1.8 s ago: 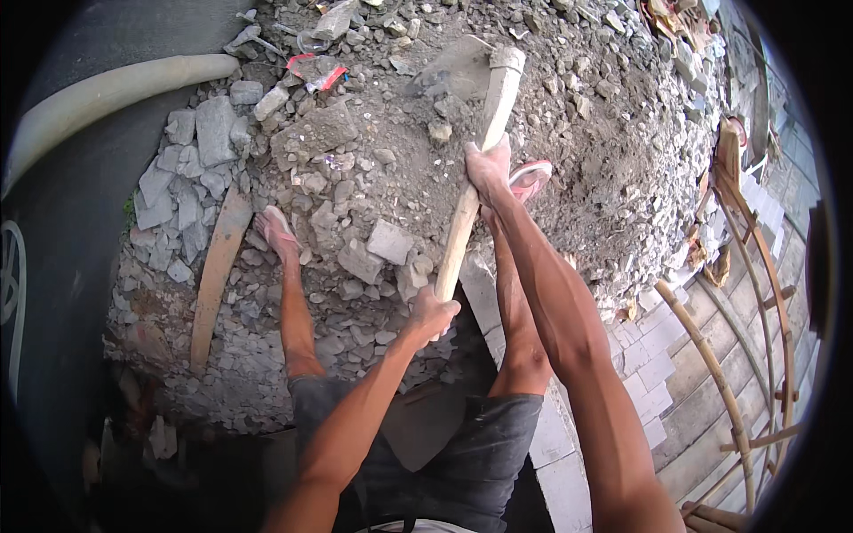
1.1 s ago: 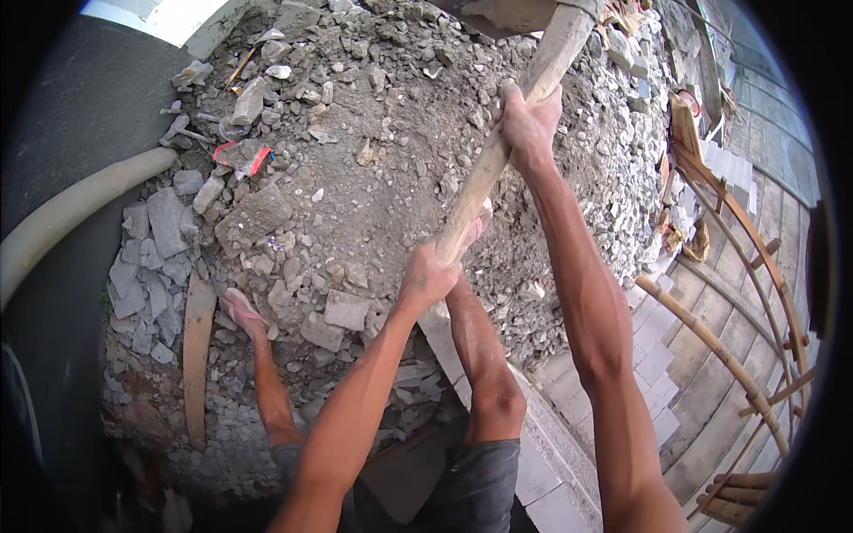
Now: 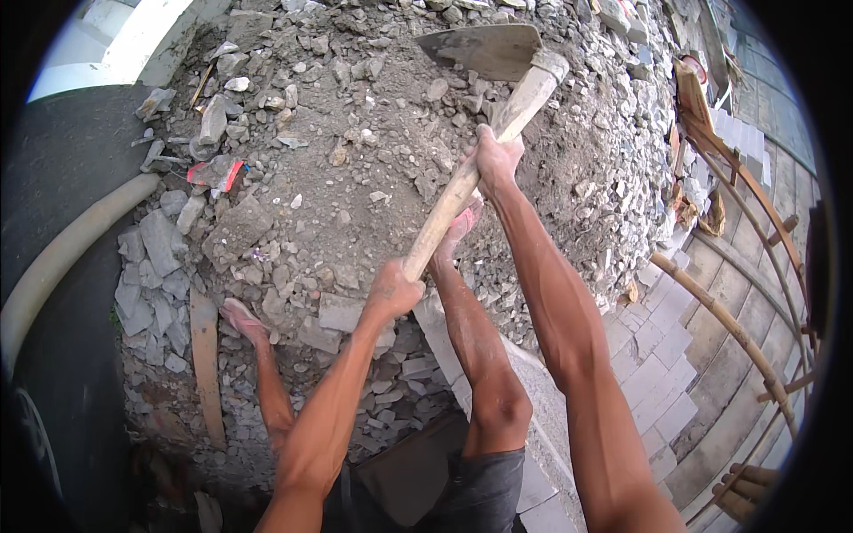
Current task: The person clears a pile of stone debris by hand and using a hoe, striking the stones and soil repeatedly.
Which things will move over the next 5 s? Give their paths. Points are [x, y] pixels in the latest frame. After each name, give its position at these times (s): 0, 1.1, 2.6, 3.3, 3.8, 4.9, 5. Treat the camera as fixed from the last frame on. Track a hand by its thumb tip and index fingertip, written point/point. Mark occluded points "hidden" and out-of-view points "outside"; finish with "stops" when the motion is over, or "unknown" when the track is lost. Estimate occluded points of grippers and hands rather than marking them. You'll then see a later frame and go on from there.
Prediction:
wooden-handled hoe: [490, 144] [419, 255] [429, 142] [387, 346] [395, 356] [457, 219] [471, 225]
left hand: [420, 284]/[420, 272] [382, 405]/[378, 395] [399, 278]/[393, 268] [392, 454]/[389, 454] [379, 467]/[377, 466] [409, 362]/[406, 356] [416, 376]/[414, 369]
right hand: [479, 124]/[487, 129] [395, 266]/[416, 248] [427, 91]/[452, 92] [374, 343]/[394, 331] [375, 370]/[397, 358] [440, 210]/[467, 201] [455, 222]/[481, 215]

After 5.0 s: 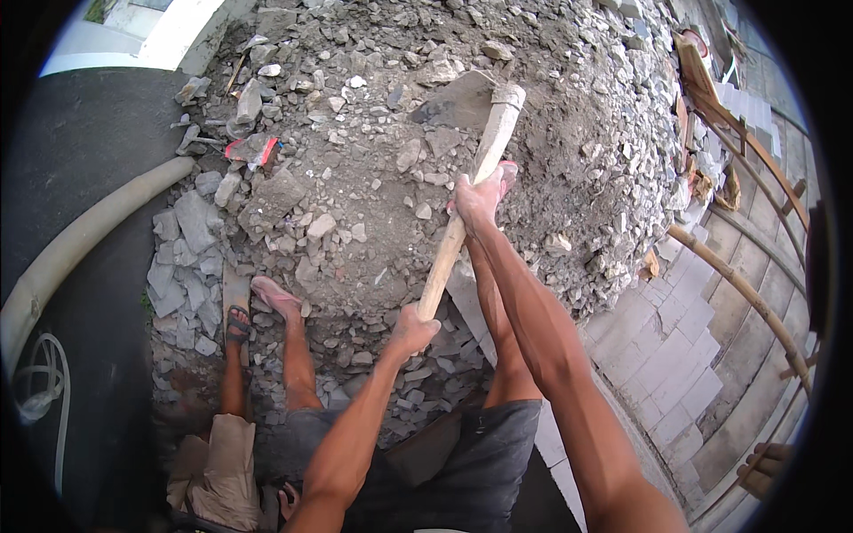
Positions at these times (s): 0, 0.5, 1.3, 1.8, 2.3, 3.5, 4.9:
wooden-handled hoe: [476, 180] [441, 219] [420, 269] [418, 311] [401, 273] [374, 282] [340, 348]
left hand: [435, 326]/[433, 322] [411, 364]/[405, 359] [418, 392]/[415, 392] [401, 426]/[397, 427] [378, 377]/[363, 364] [360, 373]/[349, 363] [340, 430]/[337, 425]
right hand: [462, 179]/[485, 173] [419, 223]/[447, 205] [407, 263]/[425, 251] [402, 319]/[421, 310] [387, 274]/[408, 260] [360, 281]/[385, 264] [331, 340]/[334, 342]

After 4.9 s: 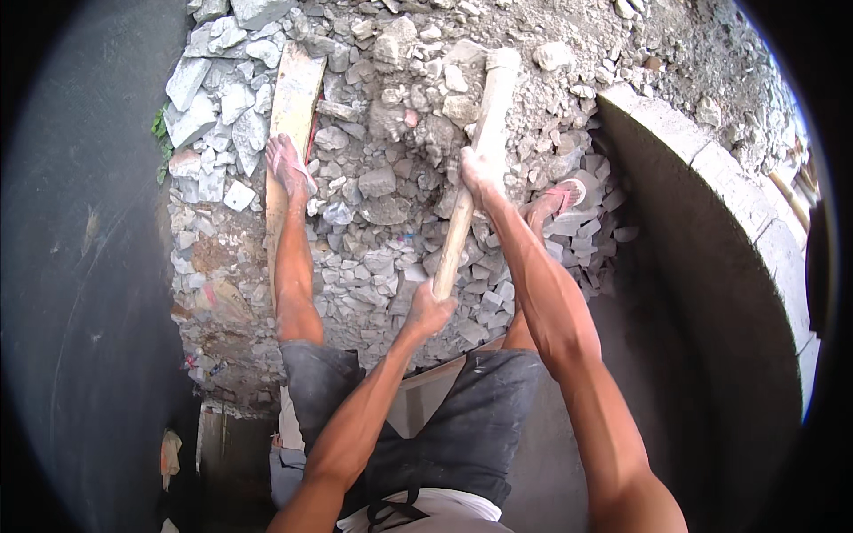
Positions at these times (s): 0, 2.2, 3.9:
wooden-handled hoe: [477, 160] [435, 211] [469, 236]
left hand: [451, 304]/[446, 295] [420, 349]/[414, 340] [441, 357]/[433, 348]
right hand: [460, 151]/[460, 159] [413, 235]/[419, 231] [459, 250]/[464, 253]

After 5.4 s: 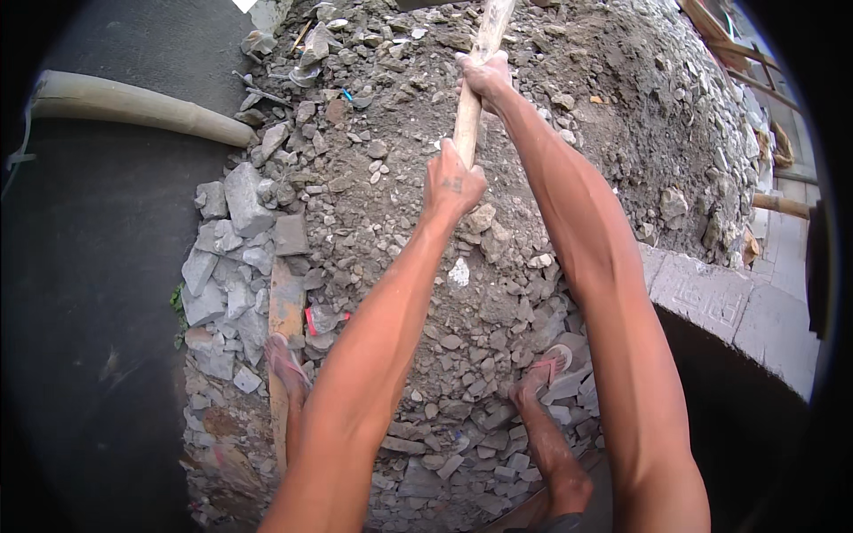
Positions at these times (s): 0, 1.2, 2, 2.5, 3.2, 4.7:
wooden-handled hoe: [480, 67] [469, 431] [437, 405] [482, 447] [493, 444] [442, 394]
left hand: [480, 178]/[463, 165] outside [439, 508]/[435, 505] outside outside [415, 432]/[406, 410]
right hand: [463, 66]/[490, 68] [445, 467]/[472, 454] [419, 441]/[444, 425] [454, 483]/[478, 471] [470, 470]/[492, 460] [527, 433]/[532, 418]

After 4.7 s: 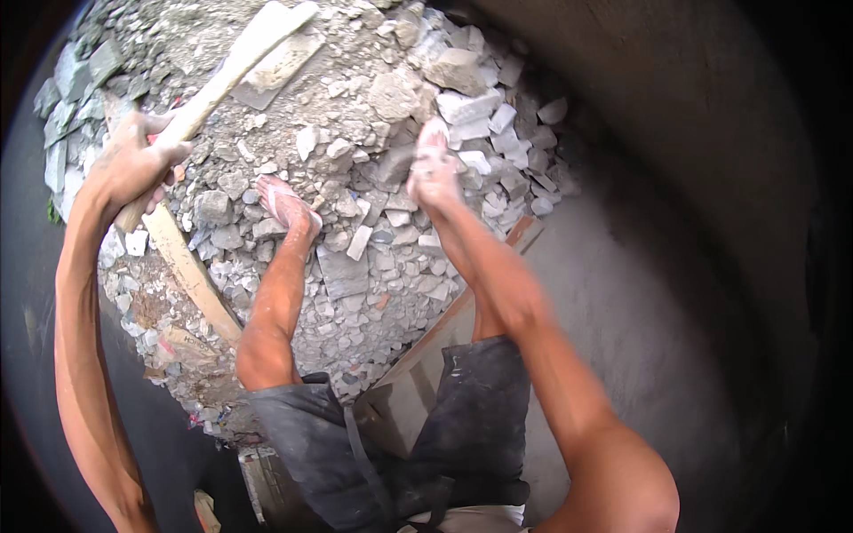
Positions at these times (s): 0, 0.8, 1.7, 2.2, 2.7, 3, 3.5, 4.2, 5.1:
wooden-handled hoe: [220, 87] [263, 115] [261, 139] [296, 160] [356, 144] [381, 114] [361, 130] [378, 175] [277, 222]
long flat grey stone slab: hidden hidden hidden [329, 269] [286, 249] [293, 232] [226, 295] [224, 280] [224, 280]
rough tan concrete chunk: [397, 93] [427, 109] hidden hidden hidden hidden hidden hidden hidden
left hand: [190, 145]/[188, 130] [237, 193]/[218, 171] [253, 192]/[229, 163] [301, 211]/[281, 192] [275, 232]/[251, 245] [277, 229]/[273, 238] [254, 293]/[254, 287] [429, 256]/[418, 250] [346, 271]/[333, 265]
right hand: [424, 171]/[426, 152] [417, 128]/[433, 104] [405, 144]/[411, 122] [366, 172]/[369, 161] [323, 138]/[330, 134] [332, 106]/[337, 100] [350, 125]/[355, 122] [367, 165]/[376, 160] [263, 219]/[269, 217]

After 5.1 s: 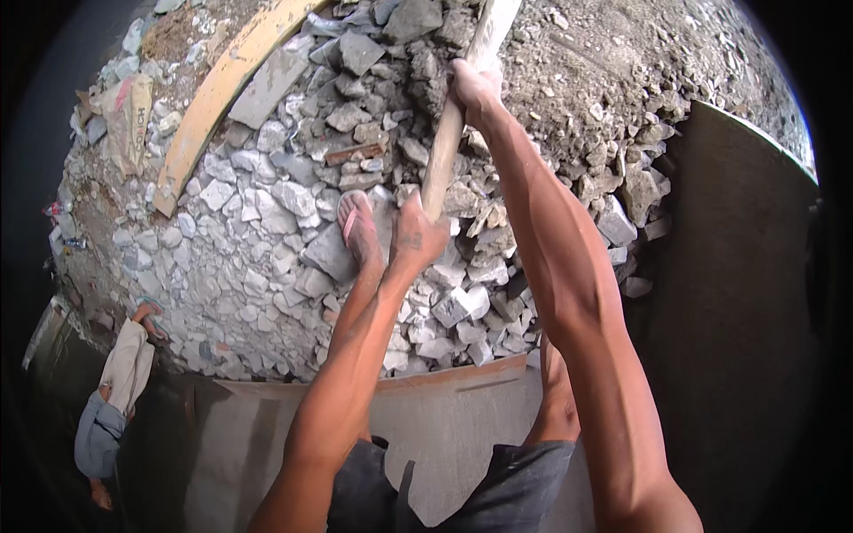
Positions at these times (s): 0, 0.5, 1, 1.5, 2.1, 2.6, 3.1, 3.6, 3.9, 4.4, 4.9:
wooden-handled hoe: [462, 93] [322, 218] [265, 244] [277, 243] [274, 237] [267, 228] [467, 249] [526, 423] [419, 484] hidden hidden
left hand: [435, 226]/[422, 206] [317, 356]/[311, 347] [291, 359]/[289, 360] [314, 354]/[309, 357] [316, 343]/[312, 349] [271, 321]/[267, 328] [360, 382]/[355, 379] outside outside [445, 517]/[444, 524] [478, 484]/[477, 489]
right hand: [455, 73]/[458, 81] [301, 234]/[317, 225] [349, 164]/[352, 134] [352, 106]/[337, 83] [412, 152]/[426, 120] [562, 262]/[570, 246] [611, 371]/[625, 353] unknown

